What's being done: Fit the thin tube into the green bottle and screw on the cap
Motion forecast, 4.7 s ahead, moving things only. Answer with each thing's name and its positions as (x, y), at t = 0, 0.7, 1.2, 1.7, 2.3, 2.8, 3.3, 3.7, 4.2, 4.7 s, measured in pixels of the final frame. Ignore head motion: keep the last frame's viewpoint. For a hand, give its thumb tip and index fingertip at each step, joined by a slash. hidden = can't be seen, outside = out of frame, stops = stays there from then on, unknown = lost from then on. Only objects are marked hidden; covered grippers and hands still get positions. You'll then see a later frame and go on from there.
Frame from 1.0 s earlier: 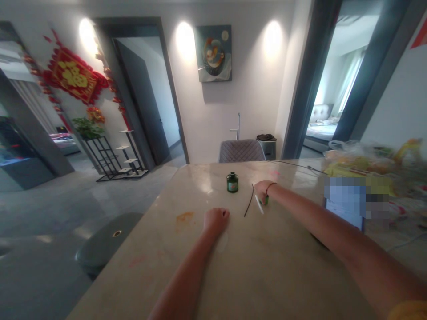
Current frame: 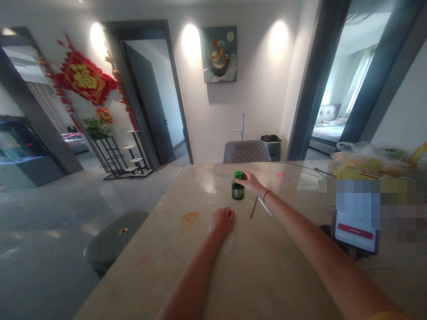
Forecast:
green glass bottle: (238, 190) (237, 206) (238, 208) (236, 201) (238, 192) (238, 192) (238, 192) (238, 192) (238, 192) (231, 207)
green bottle cap: (238, 176) (238, 193) (239, 193) (236, 187) (237, 179) (237, 179) (237, 179) (237, 179) (237, 179) (230, 191)
short white tube: (264, 206) hidden hidden hidden hidden (250, 195) (254, 200) stops
thin dark reed stick: (255, 204) (255, 204) (255, 204) (255, 204) (255, 204) (250, 194) (253, 198) stops
left hand: (234, 211)/(231, 216) (242, 218)/(234, 208) (243, 217)/(235, 207) (238, 215)/(228, 198) (236, 215)/(230, 200) (238, 211)/(236, 203) (236, 209)/(226, 218) (216, 194)/(222, 214) (225, 202)/(224, 201) (239, 212)/(225, 195)
right hand: (235, 181)/(237, 176) (254, 185)/(247, 187) (249, 191)/(246, 188) (234, 201)/(236, 190) (254, 206)/(256, 200) (249, 197)/(248, 198) (263, 189)/(268, 207) (264, 190)/(268, 209) (239, 175)/(243, 169) (221, 194)/(232, 190)

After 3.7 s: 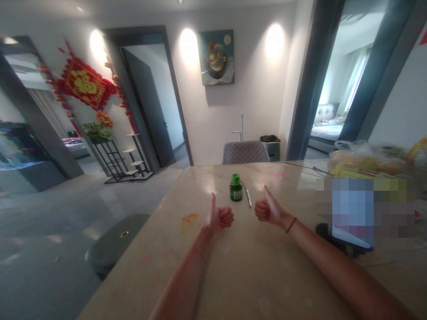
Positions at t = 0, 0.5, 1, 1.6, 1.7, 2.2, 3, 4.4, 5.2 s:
green glass bottle: (236, 192) (236, 192) (229, 207) (230, 207) (230, 206) (232, 207) (232, 207) (231, 206) (239, 206)
green bottle cap: (236, 180) (236, 180) (228, 192) (234, 197) (235, 196) (237, 199) (243, 190) hidden (263, 204)
short white tube: (249, 197) (249, 197) (249, 197) (249, 197) (249, 197) (249, 197) (249, 197) (249, 197) (242, 180)
left hand: (215, 195)/(221, 215) (224, 203)/(224, 202) (238, 212)/(224, 196) (238, 211)/(229, 197) (239, 211)/(229, 197) (240, 212)/(231, 198) (240, 213)/(231, 198) (238, 210)/(227, 199) (243, 219)/(236, 211)
right hand: (262, 190)/(267, 209) (238, 176)/(242, 170) (220, 195)/(231, 191) (235, 199)/(235, 176) (236, 198)/(234, 176) (238, 193)/(235, 183) (251, 192)/(241, 187) (252, 200)/(252, 197) (250, 170)/(249, 171)

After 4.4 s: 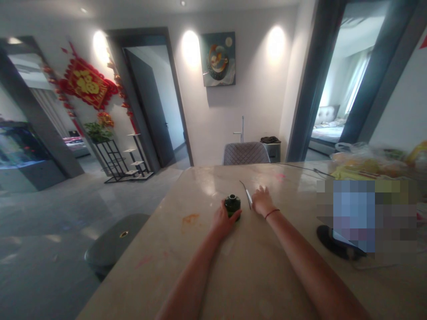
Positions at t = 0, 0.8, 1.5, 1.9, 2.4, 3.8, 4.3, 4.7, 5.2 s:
green glass bottle: (232, 206) (240, 207) (240, 207) (240, 207) (240, 208) (240, 208) (240, 209) (239, 209) (241, 203)
short white tube: (249, 196) (244, 180) (241, 192) hidden hidden hidden hidden hidden hidden
thin dark reed stick: (247, 195) (247, 195) (247, 195) (247, 195) hidden (245, 181) (247, 181) (240, 180) (237, 178)
left hand: (239, 211)/(227, 200) (243, 220)/(237, 212) (243, 220)/(237, 213) (243, 220)/(237, 212) (243, 220)/(237, 212) (243, 220)/(237, 212) (245, 223)/(235, 211) (243, 222)/(235, 208) (238, 215)/(234, 206)
right hand: (253, 202)/(253, 199) (251, 170)/(250, 171) (240, 189)/(239, 190) (250, 193)/(249, 194) unknown

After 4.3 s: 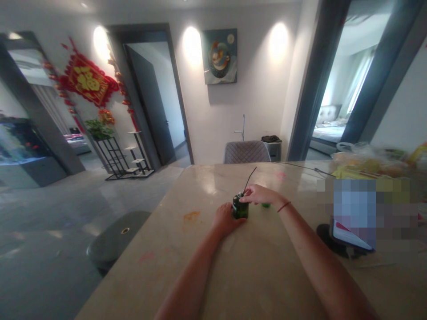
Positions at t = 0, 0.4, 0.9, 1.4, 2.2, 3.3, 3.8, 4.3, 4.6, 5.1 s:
green glass bottle: (240, 207) (239, 207) (241, 201) (236, 189) (236, 190) (236, 190) (236, 190) (236, 190) (236, 190) (232, 203)
green bottle cap: (266, 204) (266, 204) (266, 204) (266, 204) (266, 204) (266, 204) (266, 204) (243, 174) (235, 176) (231, 187)
thin dark reed stick: (248, 180) (241, 179) (238, 176) (233, 167) (233, 167) (254, 194) (249, 206) stops
left hand: (245, 221)/(235, 209) (243, 220)/(236, 206) (238, 213)/(234, 204) (229, 210)/(226, 206) (232, 209)/(232, 199) (234, 208)/(233, 216) (234, 207)/(233, 216) (234, 207)/(232, 217) (234, 208)/(232, 216) (238, 209)/(229, 196)
right hand: (240, 201)/(242, 196) (241, 208)/(239, 191) (243, 211)/(238, 195) (235, 198)/(243, 180) (247, 196)/(245, 188) (246, 190)/(248, 193) (260, 195)/(259, 192) (242, 173)/(245, 169) (233, 178)/(235, 173) (232, 194)/(232, 185)

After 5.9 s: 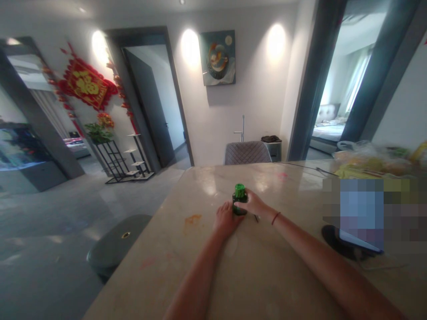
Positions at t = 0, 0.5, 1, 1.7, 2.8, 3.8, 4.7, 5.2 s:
green glass bottle: (240, 204) (237, 195) (237, 195) (237, 195) (237, 207) stops
green bottle cap: (240, 190) (237, 182) (237, 182) (237, 182) (240, 193) (244, 196) stops
thin dark reed stick: (252, 207) (252, 206) (249, 194) stops
left hand: (242, 216)/(234, 201) (234, 212)/(231, 204) unknown
right hand: (236, 203)/(237, 192) (249, 203)/(251, 198) (255, 186)/(260, 198) (249, 182)/(251, 190) (235, 195)/(238, 193) (244, 202)/(240, 181) (243, 199)/(242, 187) (244, 198)/(241, 186)

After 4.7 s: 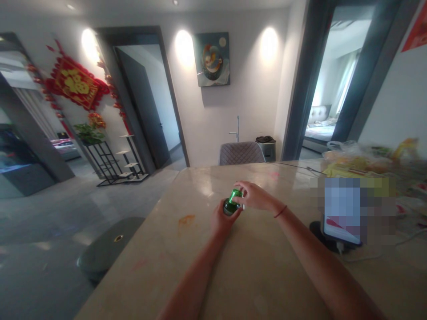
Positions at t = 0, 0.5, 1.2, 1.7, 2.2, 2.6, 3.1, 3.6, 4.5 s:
green bottle cap: (236, 196) (237, 195) (250, 183) (259, 195) stops
short white tube: (244, 206) (244, 206) (244, 206) (244, 206) (242, 198) (241, 193) (239, 181) (232, 194) hidden
thin dark reed stick: (241, 194) (241, 194) (241, 194) (241, 194) (241, 194) (254, 192) (249, 200) stops
right hand: (235, 199)/(233, 187) (236, 198)/(232, 186) (249, 187)/(249, 183) (258, 198)/(261, 190) (246, 206)/(242, 208) (244, 206)/(245, 207) (245, 178)/(244, 176) (233, 192)/(233, 192) (246, 205)/(245, 207)

